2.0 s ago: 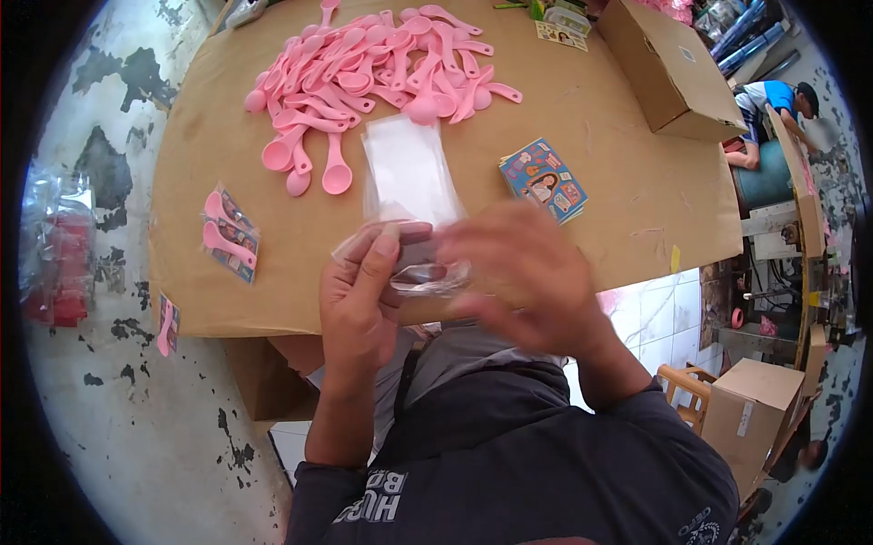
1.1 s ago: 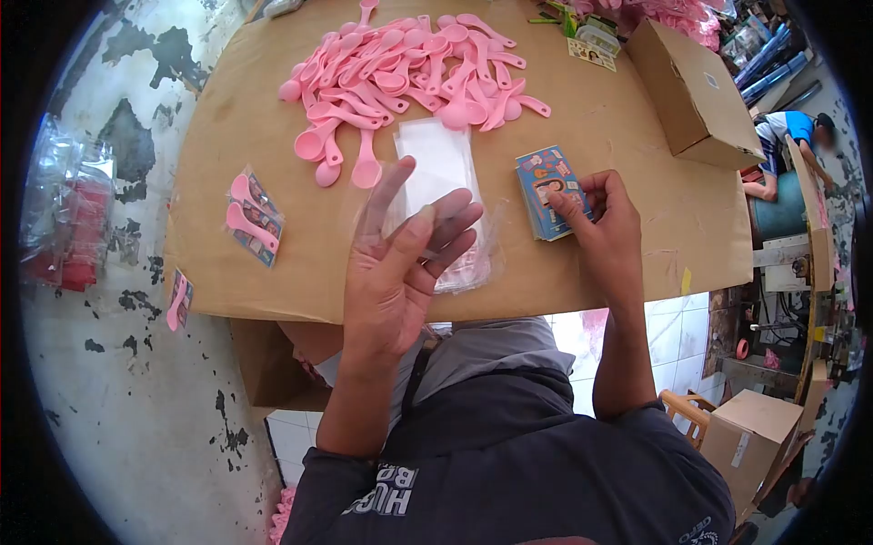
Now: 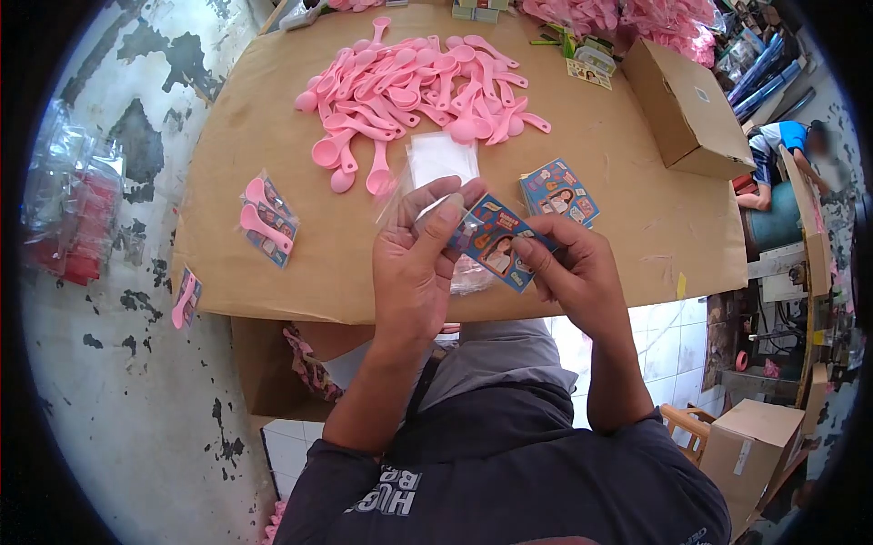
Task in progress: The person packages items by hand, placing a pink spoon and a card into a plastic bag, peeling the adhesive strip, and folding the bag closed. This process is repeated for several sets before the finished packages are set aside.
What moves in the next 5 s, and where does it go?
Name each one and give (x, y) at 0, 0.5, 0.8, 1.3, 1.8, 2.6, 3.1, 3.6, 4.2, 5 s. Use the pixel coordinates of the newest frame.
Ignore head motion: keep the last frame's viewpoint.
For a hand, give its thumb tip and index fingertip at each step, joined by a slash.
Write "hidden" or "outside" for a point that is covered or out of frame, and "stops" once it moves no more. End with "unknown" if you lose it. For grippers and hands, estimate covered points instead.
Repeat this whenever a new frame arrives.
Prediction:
clear plastic bag: (430, 211) (429, 219) (440, 219) (431, 250) (354, 245) (337, 225) (394, 220) (420, 233) (497, 232) (495, 264)
blue illustrated card: (501, 241) (475, 223) (449, 221) (420, 245) (339, 240) (321, 219) (377, 212) (410, 225) (467, 226) (491, 279)
pink plastic spoon: (522, 116) (522, 116) (522, 116) (522, 116) (522, 116) (538, 171) (419, 232) (415, 214) (465, 222) (497, 257)
left hand: (445, 199)/(449, 177) (464, 208)/(464, 185) (466, 212)/(458, 171) (415, 209)/(392, 140) (318, 202)/(335, 174) (279, 196)/(303, 165) (332, 185)/(366, 153) (387, 186)/(419, 162) (398, 189)/(442, 163) (498, 247)/(484, 178)
right hand: (525, 238)/(517, 234) (518, 231)/(522, 216) (484, 225)/(484, 211) (453, 249)/(471, 249) (462, 252)/(466, 243) (547, 173)/(548, 174) (479, 264)/(472, 227) (479, 269)/(482, 239) (481, 253)/(463, 215) (518, 194)/(517, 168)

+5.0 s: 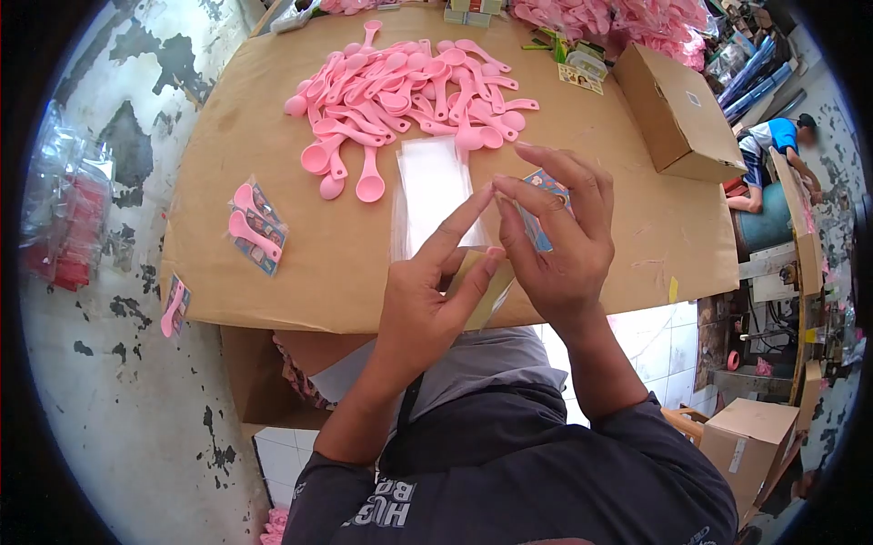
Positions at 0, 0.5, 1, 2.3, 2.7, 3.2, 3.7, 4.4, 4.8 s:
clear plastic bag: (488, 272) (483, 275) (485, 273) (474, 259) (479, 276) (471, 276) (488, 258) (273, 214) (270, 209)
blue illustrated card: (484, 289) (474, 292) (481, 290) (474, 270) (479, 278) (471, 280) (488, 261) (275, 215) (271, 210)
pink plastic spoon: (490, 266) (481, 262) (488, 260) (469, 231) (472, 240) (460, 235) (483, 217) (269, 209) (266, 204)
left hand: (491, 255)/(476, 186) (487, 264)/(464, 195) (490, 262)/(476, 194) (444, 235)/(448, 213) (432, 252)/(440, 248) (427, 248)/(424, 245) (460, 260)/(448, 206) (269, 233)/(268, 214) (268, 224)/(264, 206)
right hand: (511, 201)/(511, 175) (588, 172)/(601, 147) (512, 202)/(514, 182) (505, 228)/(493, 218) (520, 236)/(509, 239) (490, 247)/(504, 231) (502, 242)/(528, 192) (454, 260)/(456, 230) (477, 221)/(477, 209)

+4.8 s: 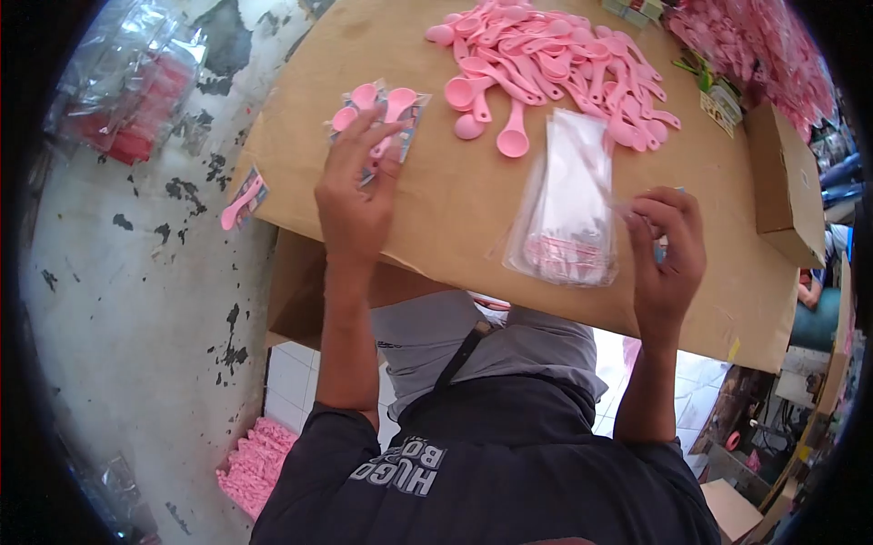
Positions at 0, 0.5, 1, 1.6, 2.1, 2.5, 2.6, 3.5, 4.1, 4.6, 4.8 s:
clear plastic bag: (580, 202) (605, 200) (603, 200) (568, 221) (550, 194) (562, 183) (572, 186) (601, 206) (589, 233) (569, 222) (482, 198)
blue illustrated card: (674, 217) (674, 217) (674, 217) (676, 229) (717, 226) (605, 258) (605, 261) (603, 210) (576, 223) (562, 214) (470, 184)
left hand: (399, 142)/(398, 121) (260, 173)/(248, 158) (328, 234)/(350, 223) (584, 212)/(597, 203) (564, 180)/(570, 165) (582, 197)/(588, 178) (586, 201)/(592, 181) (613, 222)/(615, 198) (581, 182)/(556, 106) (581, 178)/(586, 135) (465, 138)/(483, 115)
right hand: (622, 218)/(628, 208) (643, 235)/(655, 232) (637, 240)/(647, 232) (689, 229)/(707, 229) (709, 233)/(703, 225) (612, 265)/(608, 256) (609, 269)/(606, 260) (624, 248)/(621, 251) (606, 247)/(610, 253) (605, 245)/(625, 240) (617, 290)/(627, 278)

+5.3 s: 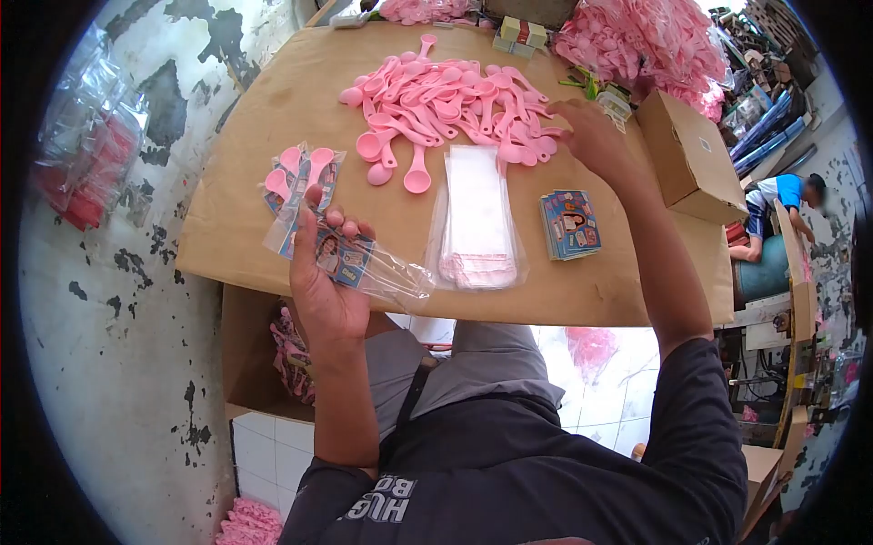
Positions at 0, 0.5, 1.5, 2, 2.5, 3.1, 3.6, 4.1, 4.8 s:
clear plastic bag: (348, 259) (340, 225) (452, 235) (469, 256) (506, 238) (521, 256) (520, 263) (501, 238) (523, 256)
blue illustrated card: (327, 251) (322, 223) (442, 225) (457, 239) (504, 253) (515, 274) (510, 280) (497, 253) (522, 260)
pink plastic spoon: (550, 131) (572, 162) (433, 219) (454, 229) (484, 239) (520, 251) (520, 260) (517, 249) (513, 233)
left hand: (298, 212)/(316, 185) (292, 194)/(303, 169) (414, 186)/(441, 171) (438, 190)/(476, 184) (502, 216)/(508, 194) (520, 253)/(514, 201) (518, 256)/(517, 215) (492, 226)/(494, 211) (482, 236)/(492, 233)
right hand: (565, 126)/(557, 108) (600, 180)/(598, 173) (494, 261)/(504, 230) (488, 266)/(463, 242) (508, 245)/(533, 171) (547, 210)/(550, 187) (609, 188)/(613, 178) (525, 234)/(517, 222) (558, 238)/(546, 241)

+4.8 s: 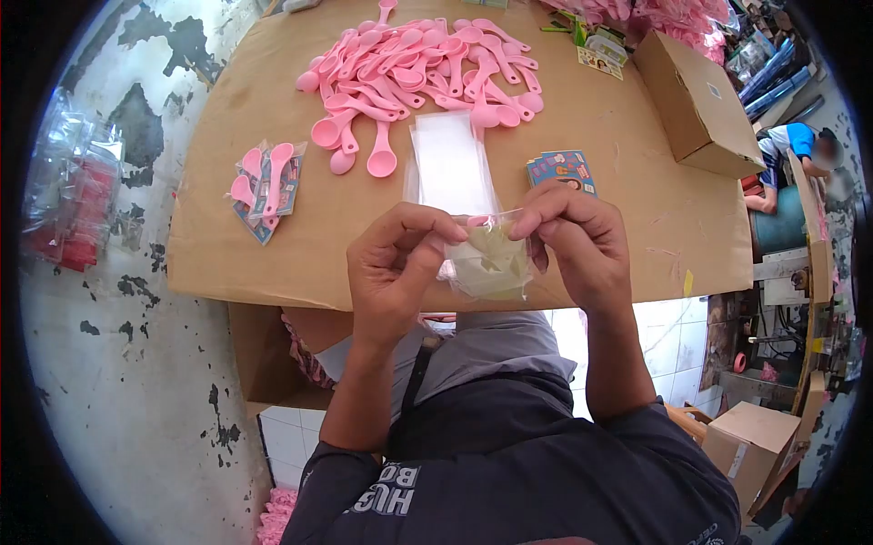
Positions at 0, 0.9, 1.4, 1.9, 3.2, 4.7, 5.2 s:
clear plastic bag: (488, 255) (532, 228) (344, 238) (276, 176) (265, 172) stops
blue illustrated card: (488, 259) (530, 230) (341, 243) (279, 179) (267, 175) stops
pink plastic spoon: (479, 222) (549, 204) (354, 230) (271, 172) (260, 169) stops
clear plastic bag: hidden hidden hidden (453, 199) (446, 195) (377, 187) (416, 186)
blue illustrated card: (561, 178) (561, 178) (561, 178) (561, 178) (609, 171) (449, 219) (444, 209)
left hand: (442, 229)/(454, 224) (400, 239)/(397, 206) (360, 227)/(353, 187) (279, 206)/(277, 181) (407, 181)/(401, 180) (369, 190)/(375, 167) (411, 188)/(415, 165)
right hand: (539, 221)/(523, 228) (539, 254)/(550, 240) (613, 249)/(608, 224) (594, 174)/(612, 161) (601, 171)/(591, 170) (469, 226)/(471, 224) (480, 224)/(477, 215)

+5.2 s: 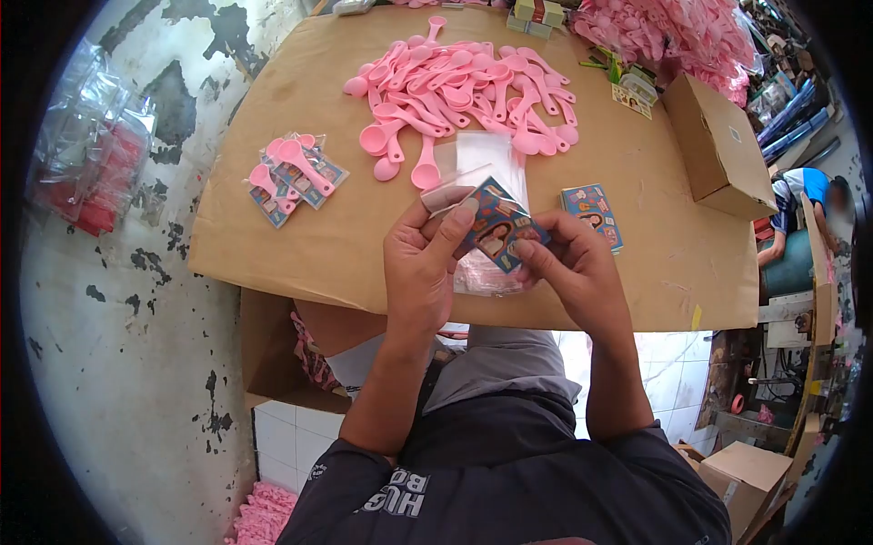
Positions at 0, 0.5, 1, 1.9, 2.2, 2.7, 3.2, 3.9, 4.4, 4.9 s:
clear plastic bag: (461, 202) (491, 198) (497, 252) (481, 230) (439, 227) (393, 235) (397, 236) (401, 237) (404, 238) hidden
blue illustrated card: (496, 225) (507, 207) (486, 241) (464, 220) (427, 219) (388, 233) (391, 227) (394, 225) (399, 229) hidden
bunch of pink plastic spoons: (543, 125) (543, 125) (543, 125) (543, 125) (543, 125) (523, 116) (561, 128) (571, 143) (581, 142) (582, 143)
left hand: (462, 203)/(466, 182) (502, 211)/(497, 181) (477, 197)/(459, 131) (486, 202)/(495, 154) (427, 183)/(444, 163) (380, 207)/(397, 185) (386, 208)/(403, 188) (389, 209)/(403, 189) (395, 211)/(404, 189) unknown
right hand: (520, 243)/(516, 235) (532, 219)/(527, 208) (506, 248)/(513, 252) (495, 240)/(521, 212) (502, 269)/(507, 249) (480, 135)/(475, 110) (545, 111)/(543, 92) (558, 80)/(554, 64) (603, 94)/(594, 80) (604, 95)/(604, 80)

